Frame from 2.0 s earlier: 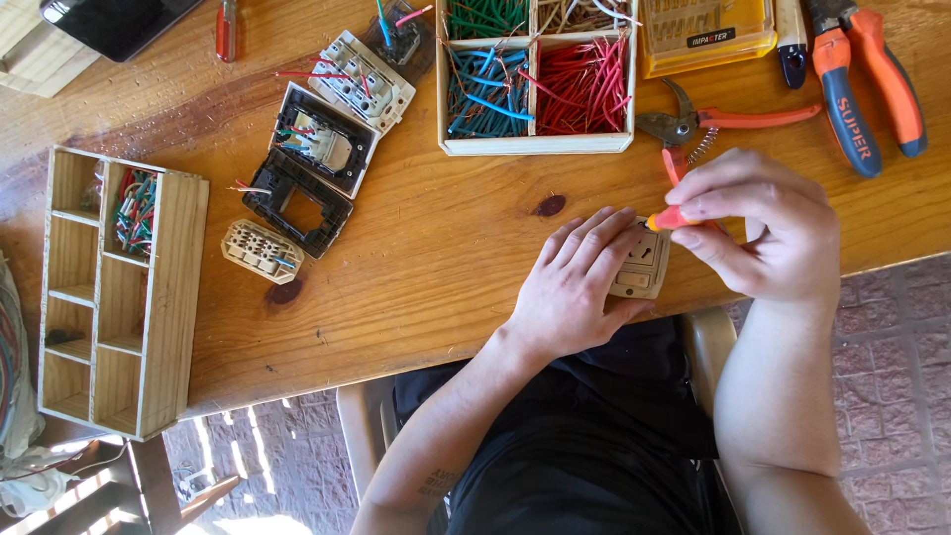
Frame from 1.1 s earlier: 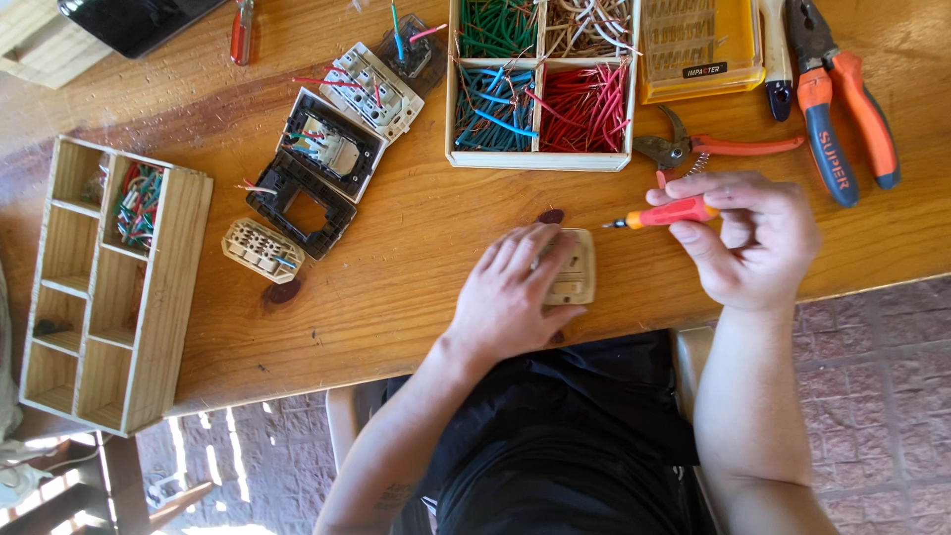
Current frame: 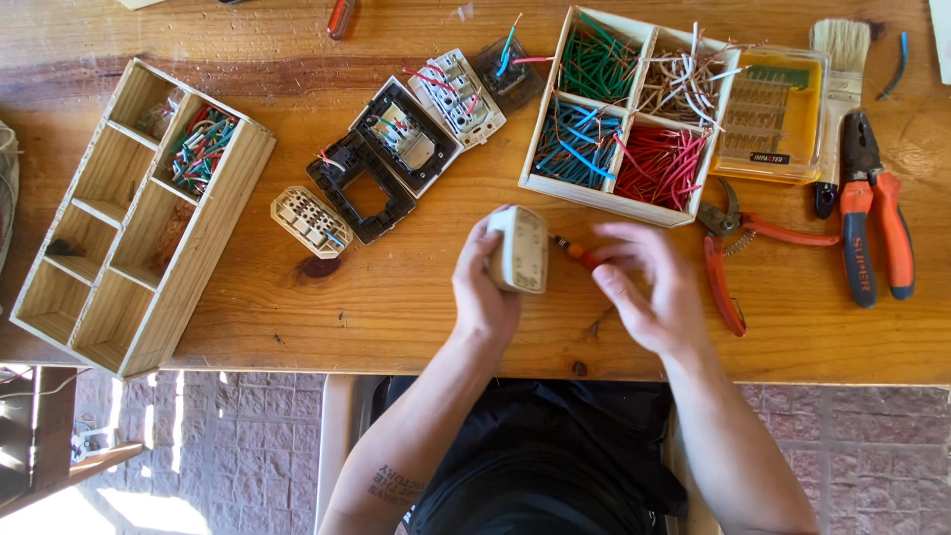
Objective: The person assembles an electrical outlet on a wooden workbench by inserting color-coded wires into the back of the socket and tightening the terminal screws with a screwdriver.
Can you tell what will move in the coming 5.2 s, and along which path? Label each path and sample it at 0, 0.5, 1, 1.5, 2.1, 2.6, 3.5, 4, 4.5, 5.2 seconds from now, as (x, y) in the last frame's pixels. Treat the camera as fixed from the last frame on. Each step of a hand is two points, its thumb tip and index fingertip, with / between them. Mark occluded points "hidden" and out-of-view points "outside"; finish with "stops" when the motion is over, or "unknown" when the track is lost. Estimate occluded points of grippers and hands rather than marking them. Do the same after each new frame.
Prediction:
red and yellow screwdriver: (587, 260) (536, 330) (536, 330) (539, 297) (584, 317) (574, 320) (561, 312) (554, 308) (569, 318) (560, 322)
beige outlet body: (513, 248) (521, 245) (553, 221) (499, 257) (557, 271) stops
left hand: (493, 237)/(503, 206) (487, 215)/(515, 194) (573, 289)/(511, 191) (508, 298)/(476, 218) (554, 320)/(543, 237) stops
right hand: (591, 261)/(604, 237) (507, 257)/(508, 207) (599, 208)/(569, 179) (557, 329)/(532, 329) (592, 330)/(600, 301) (581, 336)/(583, 312) (565, 334)/(547, 334) (573, 341)/(554, 342) (580, 336)/(568, 336) (576, 329)/(562, 332)

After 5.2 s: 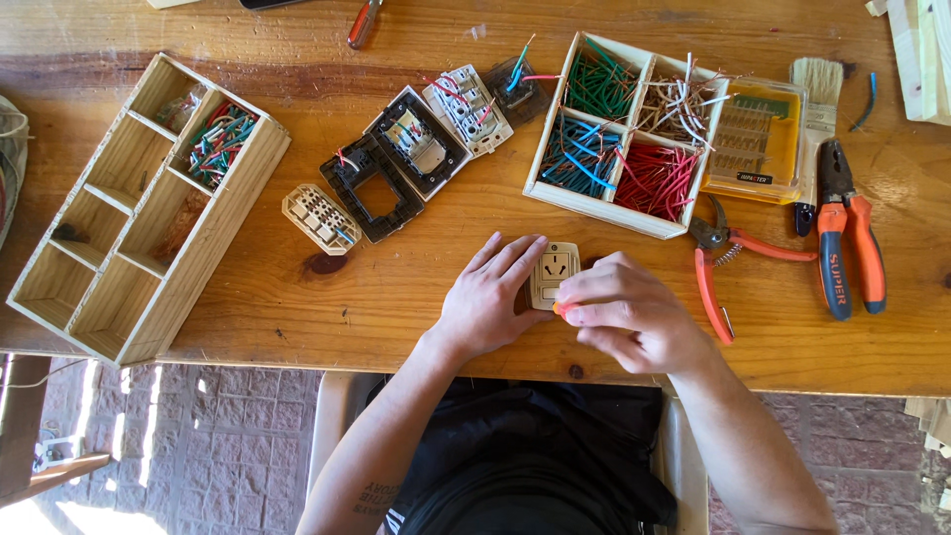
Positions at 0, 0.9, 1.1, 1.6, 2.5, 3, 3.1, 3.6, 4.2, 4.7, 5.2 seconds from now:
red and yellow screwdriver: (566, 309) (564, 305) (569, 305) (570, 299) (562, 307) (578, 292) (621, 275) (627, 268) hidden hidden hidden
beige outlet body: (554, 275) (554, 278) (553, 277) (554, 276) (554, 275) (553, 275) (555, 274) (547, 271) (541, 275) (542, 273) (470, 256)
left hand: (548, 319)/(546, 238) (546, 319)/(546, 239) (546, 319)/(544, 238) (545, 319)/(545, 238) (548, 319)/(545, 237) (548, 318)/(544, 236) (548, 319)/(544, 238) (552, 317)/(533, 234) (546, 319)/(527, 239) (549, 320)/(529, 240) (480, 307)/(453, 225)
right hand: (578, 322)/(565, 324) (581, 313)/(574, 310) (578, 317)/(578, 308) (573, 324)/(570, 304) (573, 318)/(564, 306) (592, 302)/(579, 300) (647, 295)/(633, 289) (645, 258)/(633, 249) (607, 273)/(592, 272) (566, 306)/(579, 298) (560, 304)/(563, 281)

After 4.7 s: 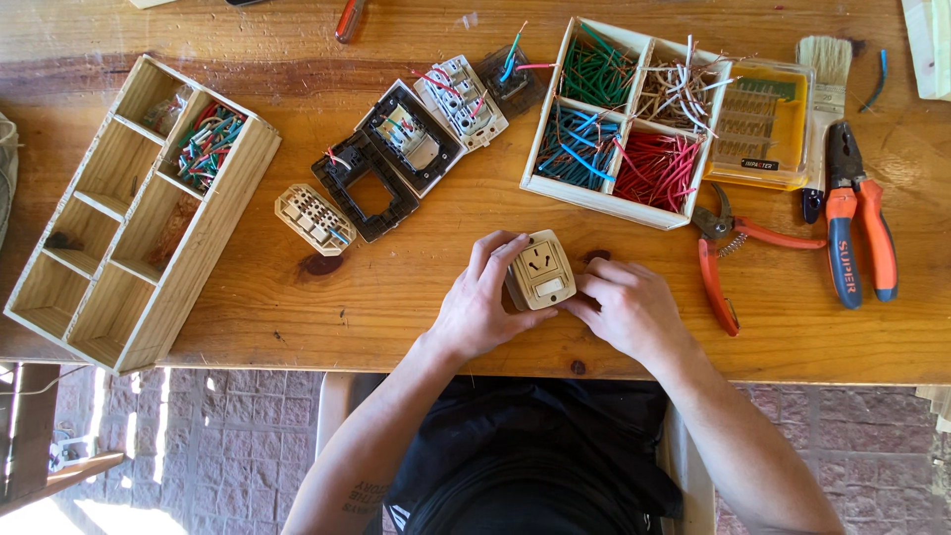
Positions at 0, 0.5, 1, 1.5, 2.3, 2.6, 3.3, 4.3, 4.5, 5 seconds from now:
red and yellow screwdriver: hidden hidden hidden (589, 317) (595, 272) (601, 263) (632, 263) (653, 301) (664, 291) (628, 255)
beige outlet body: (541, 270) (467, 255) (450, 257) (529, 249) (551, 237) (563, 225) (597, 220) (573, 272) (578, 273) (558, 253)
beige outlet back plate: hidden (529, 275) (523, 275) (505, 263) stops
left hand: (549, 318)/(527, 238) (478, 306)/(449, 224) (462, 302)/(435, 231) (534, 306)/(508, 206) (517, 213)/(543, 213) (467, 190)/(484, 213) (570, 316)/(567, 315) (565, 326)/(552, 231) (582, 324)/(566, 229) (549, 303)/(558, 208)
right hand: (566, 302)/(579, 294) (560, 301)/(563, 278) (544, 311)/(542, 289) (562, 256)/(533, 242) (532, 264)/(572, 213) (560, 256)/(582, 212) (593, 238)/(616, 209) (626, 305)/(636, 275) (664, 263)/(678, 232) (580, 206)/(586, 208)

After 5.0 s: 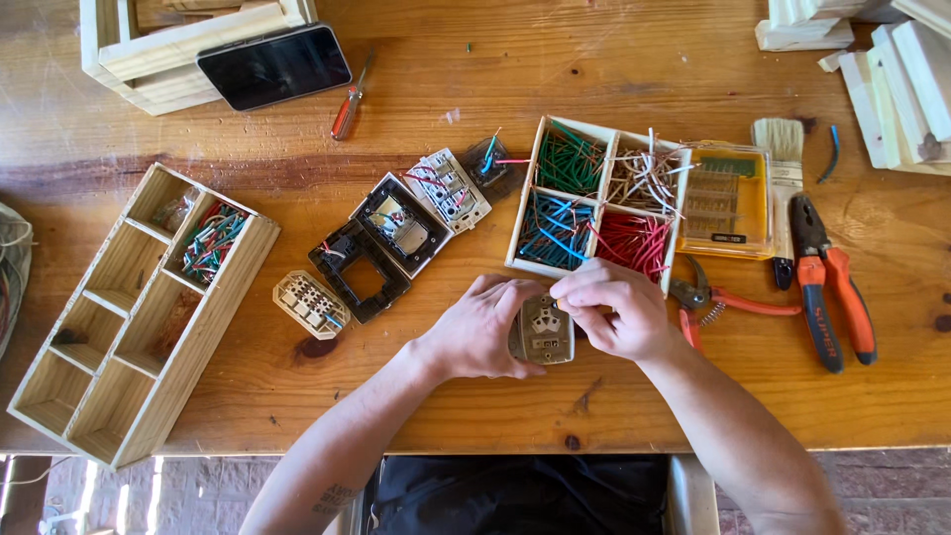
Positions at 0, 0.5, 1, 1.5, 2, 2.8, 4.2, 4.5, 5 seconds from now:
red and yellow screwdriver: (605, 340) (566, 306) (565, 313) (557, 316) (560, 311) (564, 316) (559, 318) stops
right hand: (556, 298)/(561, 301) (573, 316)/(579, 327) (559, 327)/(578, 319) (571, 328)/(563, 324) (583, 316)/(566, 319) (564, 340)/(563, 315) (569, 326)/(568, 318) (574, 329)/(559, 330) (572, 327)/(562, 330)

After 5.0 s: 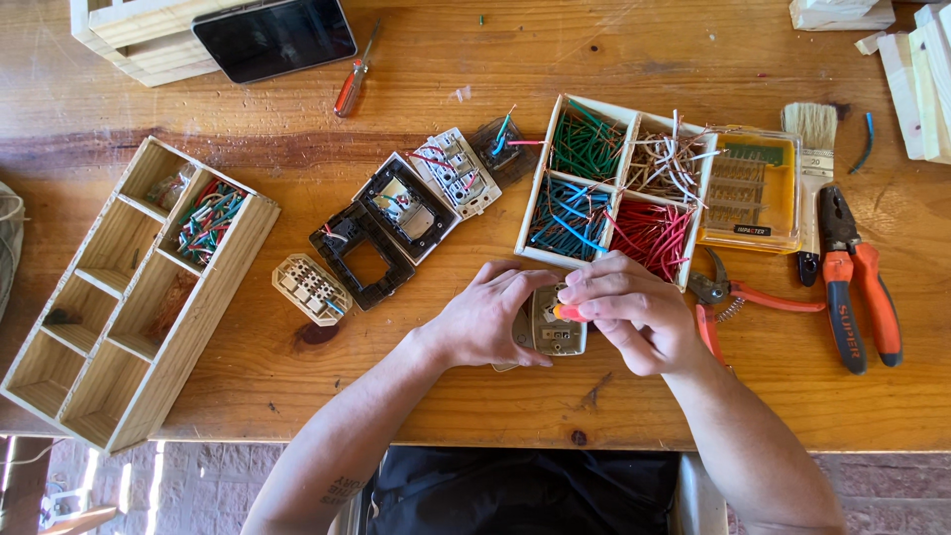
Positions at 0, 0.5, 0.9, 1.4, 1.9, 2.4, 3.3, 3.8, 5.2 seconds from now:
red and yellow screwdriver: (571, 312) (599, 299) (586, 305) (595, 308) (595, 307) (592, 310) (593, 311) (575, 312) (580, 305)
right hand: (589, 319)/(578, 323) (619, 299)/(607, 297) (602, 309)/(595, 309) (586, 317)/(607, 313) (588, 313)/(611, 311) (585, 319)/(607, 317) (587, 316)/(609, 313) (580, 325)/(581, 322) (596, 317)/(588, 324)

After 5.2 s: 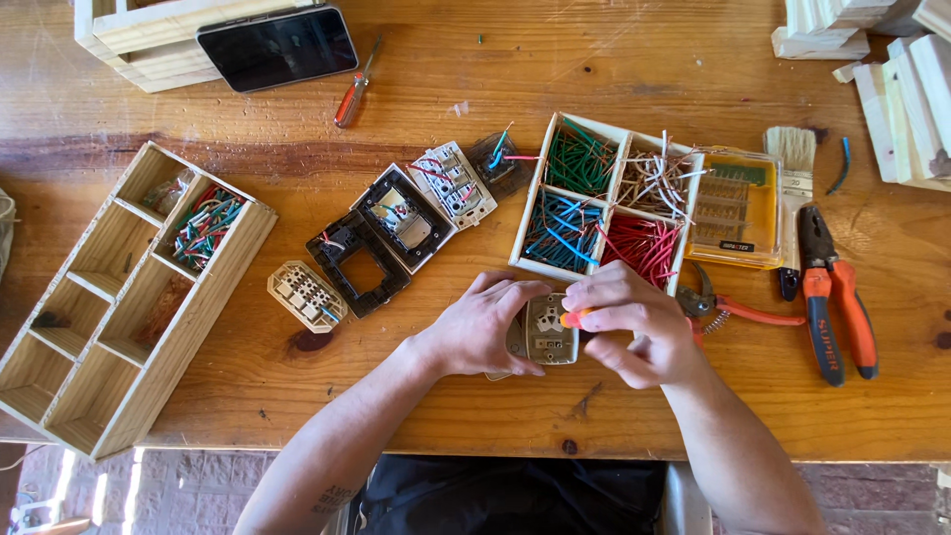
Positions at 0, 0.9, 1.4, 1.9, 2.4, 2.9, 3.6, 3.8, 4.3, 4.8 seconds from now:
red and yellow screwdriver: (575, 318) (607, 367) (590, 351) stops
right hand: (591, 330)/(583, 336) (589, 334)/(595, 309) (589, 256)/(563, 248) (569, 249)/(572, 247) (604, 252)/(602, 241) (593, 262)/(599, 259) (568, 257)/(576, 259) (577, 236)/(588, 238) (571, 259)/(568, 273) (566, 258)/(571, 263)

